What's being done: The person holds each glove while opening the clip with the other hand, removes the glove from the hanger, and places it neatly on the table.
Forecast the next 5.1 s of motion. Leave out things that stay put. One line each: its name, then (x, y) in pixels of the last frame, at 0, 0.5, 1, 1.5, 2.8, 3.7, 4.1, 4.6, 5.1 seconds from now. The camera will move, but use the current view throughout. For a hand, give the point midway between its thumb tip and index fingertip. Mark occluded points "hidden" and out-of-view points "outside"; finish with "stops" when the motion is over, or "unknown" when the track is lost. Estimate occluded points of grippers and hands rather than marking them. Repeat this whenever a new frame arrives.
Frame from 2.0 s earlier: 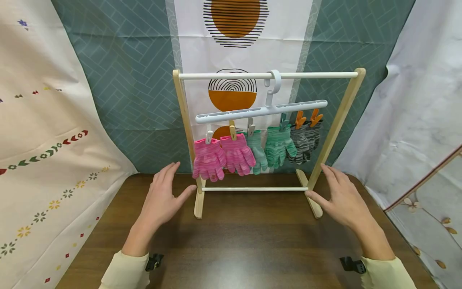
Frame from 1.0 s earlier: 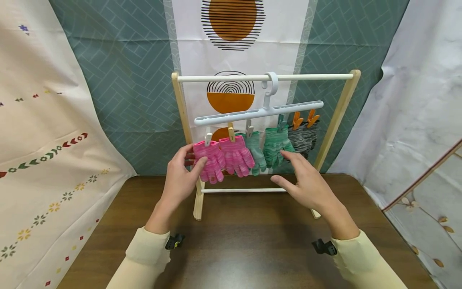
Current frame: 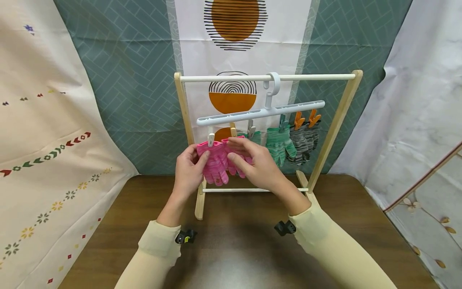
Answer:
pink knit glove: (214, 163) (216, 167) (218, 170) (217, 171) (205, 175) (185, 175) (173, 176) (165, 177) (161, 177)
left hand: (206, 149) (208, 151) (210, 153) (208, 155) (198, 162) (176, 163) (165, 163) (157, 163) (152, 163)
right hand: (226, 148) (213, 139) (209, 135) stops

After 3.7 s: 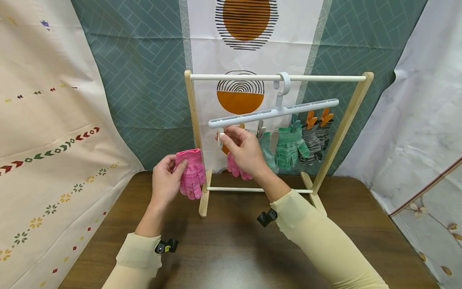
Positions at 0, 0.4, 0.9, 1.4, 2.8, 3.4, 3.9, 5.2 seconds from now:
pink knit glove: (191, 173) (178, 173) (171, 173) (169, 173) (157, 179) (154, 187) (155, 190) (157, 193)
left hand: (183, 160) (172, 159) (164, 160) (159, 160) (150, 164) (149, 171) (148, 177) (149, 177)
right hand: (218, 133) (217, 134) (216, 133) (218, 132) (236, 167) (246, 177) (251, 180) (254, 169)

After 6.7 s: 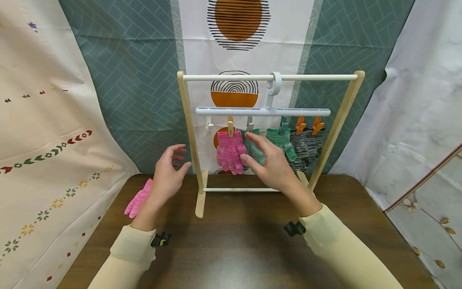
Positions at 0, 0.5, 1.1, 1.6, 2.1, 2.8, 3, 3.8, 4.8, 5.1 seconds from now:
pink knit glove: (231, 152) (231, 152) (231, 155) (230, 160) (232, 164) (231, 167) (230, 167) (227, 171) (209, 178) (202, 178)
left hand: (185, 154) (211, 150) (223, 142) (225, 147) (227, 151) (225, 153) (225, 155) (222, 159) (202, 167) (196, 168)
right hand: (242, 146) (239, 143) (233, 137) (231, 131) stops

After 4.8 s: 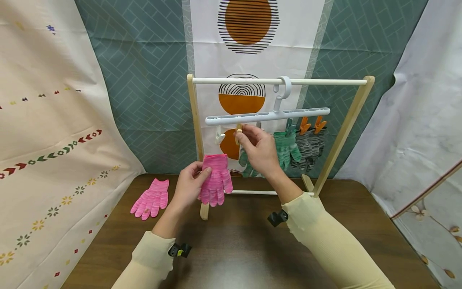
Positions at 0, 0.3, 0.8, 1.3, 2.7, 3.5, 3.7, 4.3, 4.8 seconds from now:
pink knit glove: (216, 179) (209, 179) (203, 180) (196, 179) (184, 181) (187, 184) (189, 185) (191, 190) (191, 193)
left hand: (209, 168) (202, 170) (194, 169) (187, 167) (176, 168) (180, 172) (182, 174) (183, 179) (182, 181)
right hand: (236, 130) (237, 130) (237, 131) (239, 134) (256, 156) (264, 169) (265, 172) (269, 177) (270, 179)

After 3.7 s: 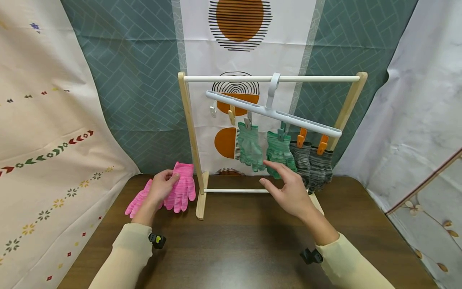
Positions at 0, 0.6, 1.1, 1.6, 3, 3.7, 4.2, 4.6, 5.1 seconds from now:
pink knit glove: (181, 186) (184, 191) (185, 194) (184, 196) (169, 202) stops
left hand: (177, 174) (179, 179) (177, 181) (177, 183) (172, 174) (189, 167) (204, 166) (211, 168) (214, 165)
right hand: (260, 171) (263, 175) (264, 177) (264, 177) (258, 148) (251, 133) (248, 122) (245, 116) (244, 118)

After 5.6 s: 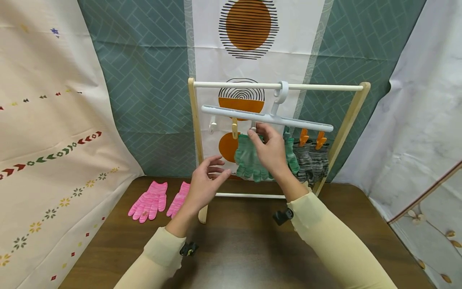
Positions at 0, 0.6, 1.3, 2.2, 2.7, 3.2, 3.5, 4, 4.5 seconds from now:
green knit glove: (249, 159) (251, 165) (251, 168) (248, 173) (242, 177) (235, 183) (231, 184) (220, 189) (211, 192)
left hand: (225, 163) (239, 152) (242, 156) (240, 161) (234, 167) (228, 170) (224, 173) (212, 177) (203, 178)

